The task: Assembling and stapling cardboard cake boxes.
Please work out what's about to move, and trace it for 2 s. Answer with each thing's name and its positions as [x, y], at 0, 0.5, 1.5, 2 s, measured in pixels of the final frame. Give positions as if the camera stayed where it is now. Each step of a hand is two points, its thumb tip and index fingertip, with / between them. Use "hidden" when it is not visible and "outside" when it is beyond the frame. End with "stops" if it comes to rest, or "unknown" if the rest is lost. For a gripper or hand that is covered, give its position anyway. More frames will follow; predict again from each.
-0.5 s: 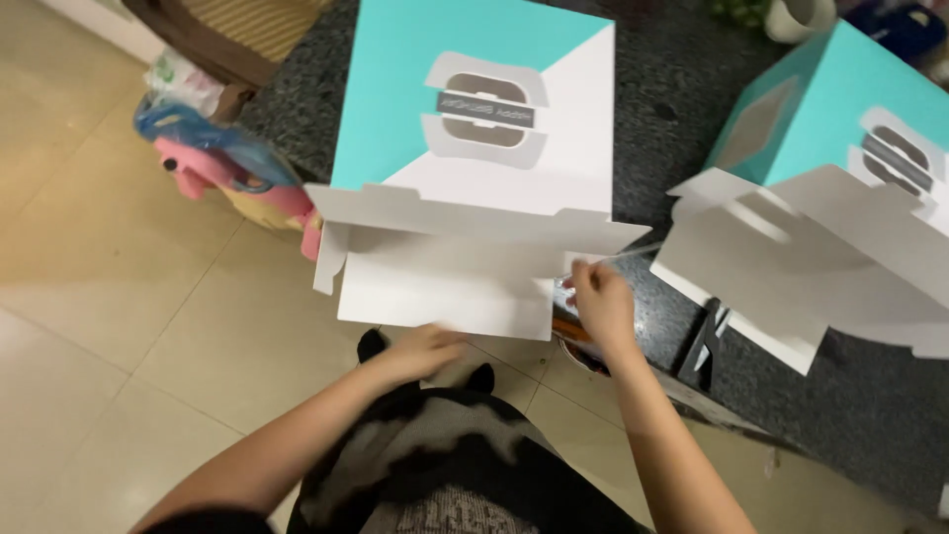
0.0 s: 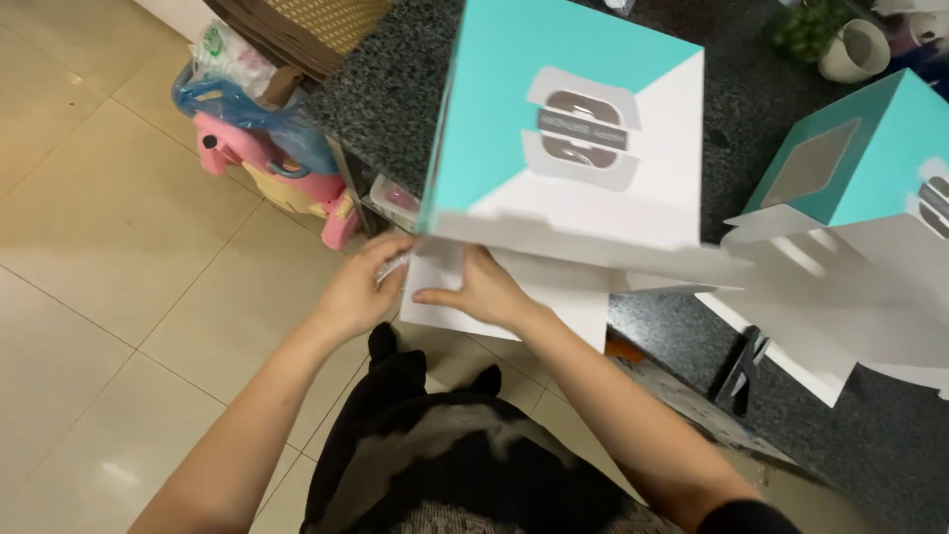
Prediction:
teal and white cardboard cake box: [564, 171] [569, 175] [577, 204] [581, 218]
left hand: [405, 269]/[414, 242] [419, 262]/[394, 177] [464, 355]/[455, 266] [466, 308]/[488, 268]
right hand: [416, 290]/[449, 208] [416, 259]/[423, 244] [504, 343]/[552, 270] [521, 334]/[569, 295]

